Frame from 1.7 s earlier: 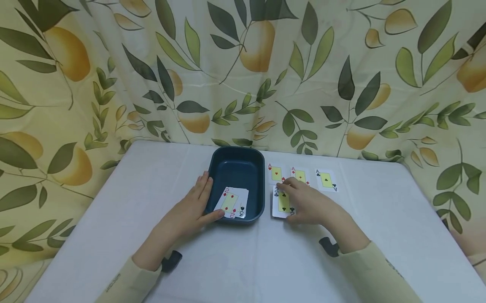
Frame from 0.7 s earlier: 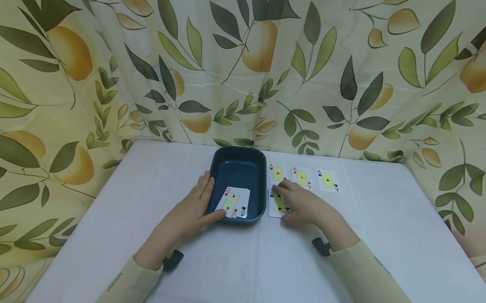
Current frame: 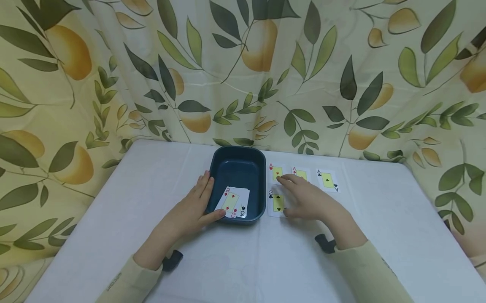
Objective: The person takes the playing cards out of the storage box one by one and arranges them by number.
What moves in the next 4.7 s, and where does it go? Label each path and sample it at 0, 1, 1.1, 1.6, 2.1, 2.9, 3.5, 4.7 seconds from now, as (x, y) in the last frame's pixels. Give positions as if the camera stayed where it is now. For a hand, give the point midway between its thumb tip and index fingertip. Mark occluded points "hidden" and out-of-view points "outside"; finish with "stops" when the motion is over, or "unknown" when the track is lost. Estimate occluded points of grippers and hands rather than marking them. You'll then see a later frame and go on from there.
two of diamonds playing card: (230, 202) (230, 202) (230, 202) (227, 203) (227, 201) (231, 190) (235, 187) (233, 184)
right hand: (289, 194) (241, 195) (237, 196) (232, 202) (229, 200) (235, 188) (240, 186) (239, 181)

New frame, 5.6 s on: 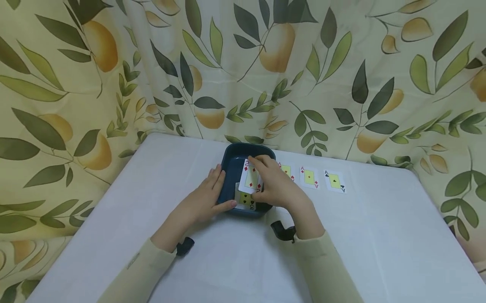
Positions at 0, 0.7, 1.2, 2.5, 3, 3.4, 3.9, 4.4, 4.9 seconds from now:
two of diamonds playing card: (252, 176) (289, 174) (307, 183) (315, 198) stops
right hand: (258, 175) (293, 176) (310, 184) (319, 200) (320, 202) (319, 202) (314, 195) (289, 183) (266, 181)

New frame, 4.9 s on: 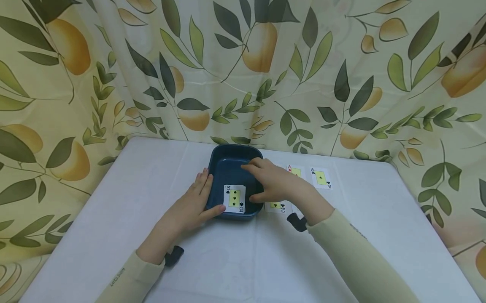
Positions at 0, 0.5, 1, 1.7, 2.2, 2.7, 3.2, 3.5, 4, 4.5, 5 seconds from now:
three of spades playing card: (235, 199) (235, 199) (234, 198) (234, 199) (234, 199) (232, 199) (232, 197) (232, 196) (235, 191) (250, 183) (268, 191)
right hand: (254, 183) (241, 189) (234, 194) (235, 198) (233, 198) (231, 199) (231, 199) (233, 197) (232, 187) (244, 181) (266, 188)

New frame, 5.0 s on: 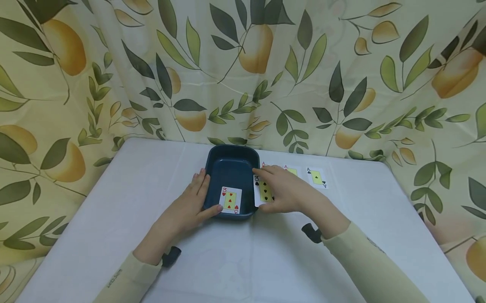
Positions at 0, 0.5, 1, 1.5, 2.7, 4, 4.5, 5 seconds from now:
three of spades playing card: (265, 190) (278, 205) (282, 215) (278, 224) (273, 228) (273, 233) stops
right hand: (263, 188) (275, 202) (279, 213) (275, 225) (271, 227) (241, 193) (232, 202) (232, 198)

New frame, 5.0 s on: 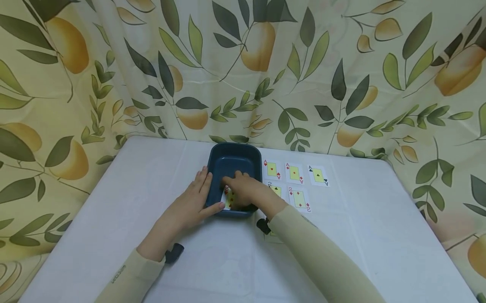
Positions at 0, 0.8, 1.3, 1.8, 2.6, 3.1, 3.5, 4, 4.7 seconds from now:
three of hearts playing card: (232, 198) (231, 197) (231, 195) (236, 186) (262, 183) (277, 192) (285, 199) (292, 210) (304, 221)
right hand: (234, 196) (233, 194) (232, 194) (237, 184) (263, 183) (278, 192) (286, 199) (292, 211) (305, 220)

